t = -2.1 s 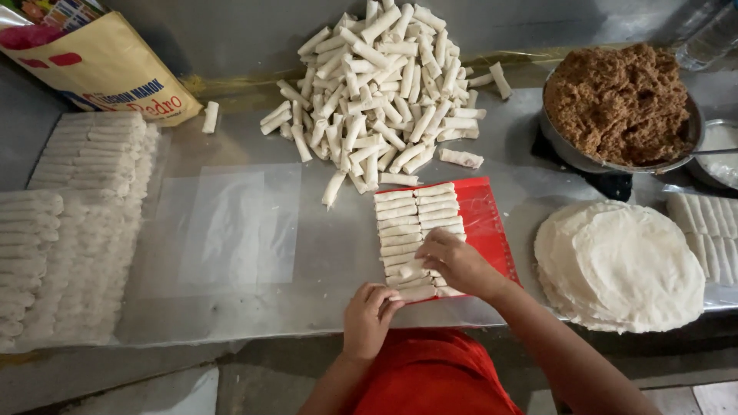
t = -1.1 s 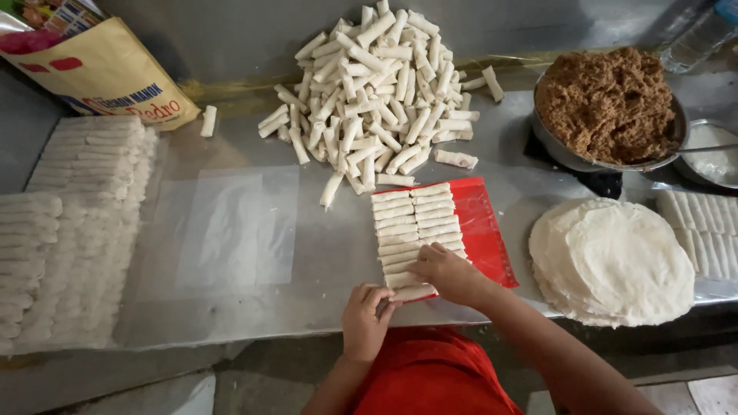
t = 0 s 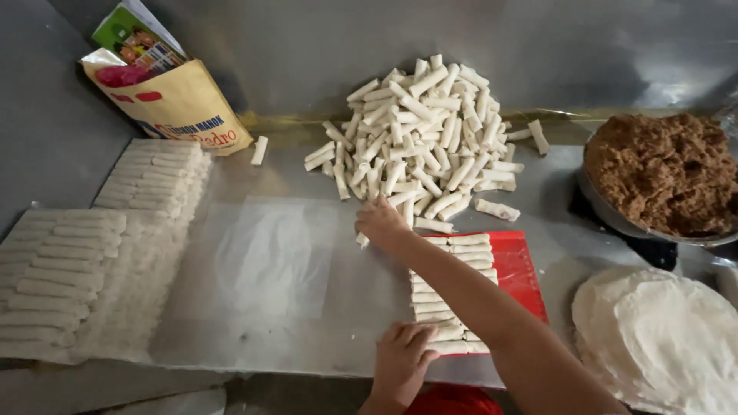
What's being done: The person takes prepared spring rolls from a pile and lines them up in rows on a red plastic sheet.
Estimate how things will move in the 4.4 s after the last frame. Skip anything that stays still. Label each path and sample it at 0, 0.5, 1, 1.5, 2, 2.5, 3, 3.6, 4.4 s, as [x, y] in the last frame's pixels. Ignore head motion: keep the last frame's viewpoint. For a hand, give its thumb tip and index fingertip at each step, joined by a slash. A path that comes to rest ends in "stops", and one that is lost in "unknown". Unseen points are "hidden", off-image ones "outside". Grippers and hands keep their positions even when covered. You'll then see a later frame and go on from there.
white spring roll: [367, 229] [423, 274] [436, 318] [439, 318] [442, 320] hidden hidden hidden hidden
white spring roll: hidden hidden hidden hidden hidden hidden [453, 200] [447, 241] [442, 308]
left hand: [437, 352]/[436, 328] [434, 344]/[434, 329] [437, 343]/[438, 331] [441, 345]/[437, 336] [442, 347]/[431, 311] [446, 341]/[441, 313] [451, 356]/[441, 316] [447, 338]/[441, 314] [455, 343]/[435, 308]
right hand: [369, 229]/[362, 226] [441, 269]/[428, 271] [447, 315]/[437, 314] [448, 307]/[440, 310] [447, 348]/[438, 318] [441, 345]/[441, 330] [462, 209]/[440, 196] [449, 248]/[440, 245] [449, 308]/[447, 311]

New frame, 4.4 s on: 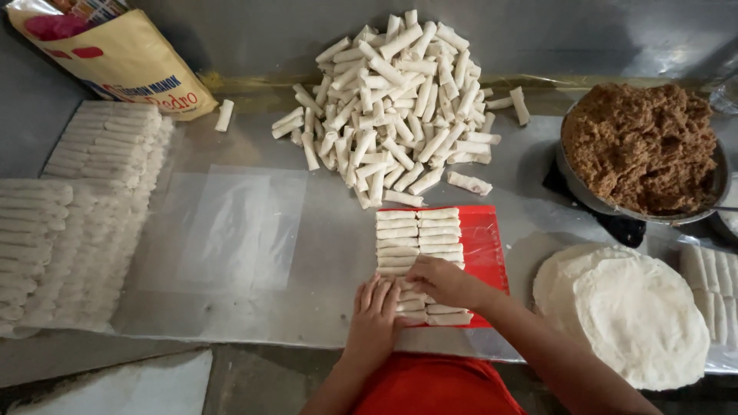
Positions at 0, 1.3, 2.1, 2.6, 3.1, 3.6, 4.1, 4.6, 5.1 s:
white spring roll: hidden [377, 152] [394, 217] [399, 274] [397, 276] hidden hidden hidden hidden
white spring roll: hidden hidden hidden hidden hidden hidden [387, 149] [404, 244] [399, 253]
left hand: [415, 320]/[398, 284] [409, 323]/[399, 282] [408, 323]/[398, 289] [416, 320]/[401, 284] [369, 307]/[364, 263] [422, 308]/[395, 266] [425, 308]/[395, 267] [432, 325]/[397, 272] [434, 329]/[399, 262]
right hand: [412, 285]/[411, 287] [385, 160]/[369, 154] [407, 220]/[400, 215] [409, 272]/[414, 278] [425, 278]/[416, 248] [417, 262]/[412, 239] [385, 163]/[381, 158] [402, 252]/[403, 244] [418, 248]/[409, 257]

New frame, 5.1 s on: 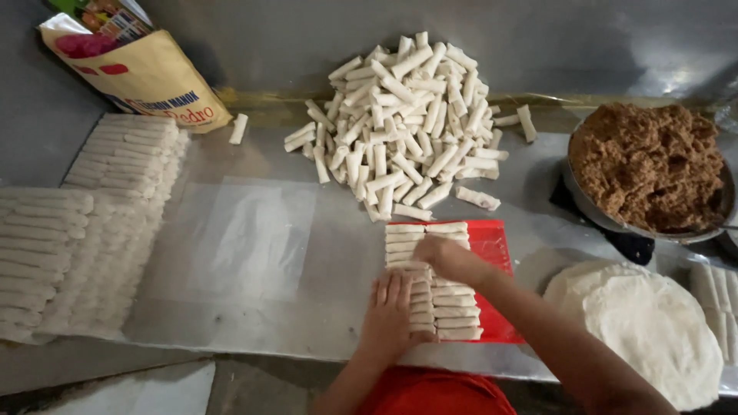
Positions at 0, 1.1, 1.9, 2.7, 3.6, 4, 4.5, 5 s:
white spring roll: hidden hidden [385, 166] [404, 248] hidden hidden hidden hidden
white spring roll: hidden hidden hidden hidden [400, 233] [406, 249] hidden hidden
white spring roll: hidden hidden hidden hidden hidden hidden [363, 180] [389, 200]
left hand: [442, 342]/[407, 275] [438, 338]/[408, 272] [441, 340]/[406, 268] [443, 315]/[407, 257] [437, 301]/[407, 257] [439, 304]/[408, 250] [433, 305]/[406, 259] [436, 298]/[404, 250]
right hand: [426, 260]/[418, 270] [416, 267]/[421, 271] [375, 178]/[382, 167] [425, 253]/[424, 261] [410, 238]/[410, 234] [412, 250]/[420, 256] [343, 187]/[372, 186] [387, 204]/[405, 205]

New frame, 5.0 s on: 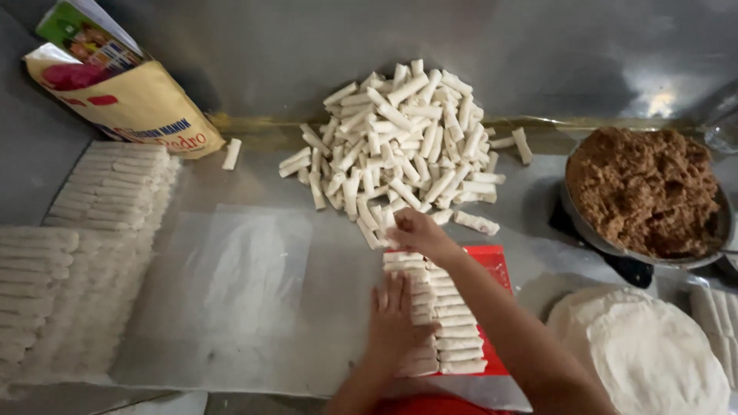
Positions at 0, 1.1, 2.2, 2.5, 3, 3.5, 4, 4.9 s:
white spring roll: [390, 227] hidden [406, 269] [406, 269] hidden hidden hidden hidden
white spring roll: hidden [373, 211] [397, 251] [398, 256] [405, 247] [402, 258] hidden hidden
white spring roll: [368, 234] [368, 234] [368, 234] [368, 234] [368, 234] [368, 234] [369, 229] [406, 254]
left hand: [440, 325]/[406, 277] [437, 316]/[403, 271] [396, 273]/[391, 256] [393, 275]/[397, 269] [454, 305]/[416, 263] [454, 307]/[419, 267] [449, 310]/[423, 268] [453, 302]/[416, 264]
right hand: [388, 230]/[405, 231] [363, 218]/[373, 214] [404, 251]/[410, 253] [397, 257]/[402, 252] [413, 244]/[414, 250] [419, 260]/[417, 264] [361, 257]/[372, 220] [416, 250]/[413, 254]

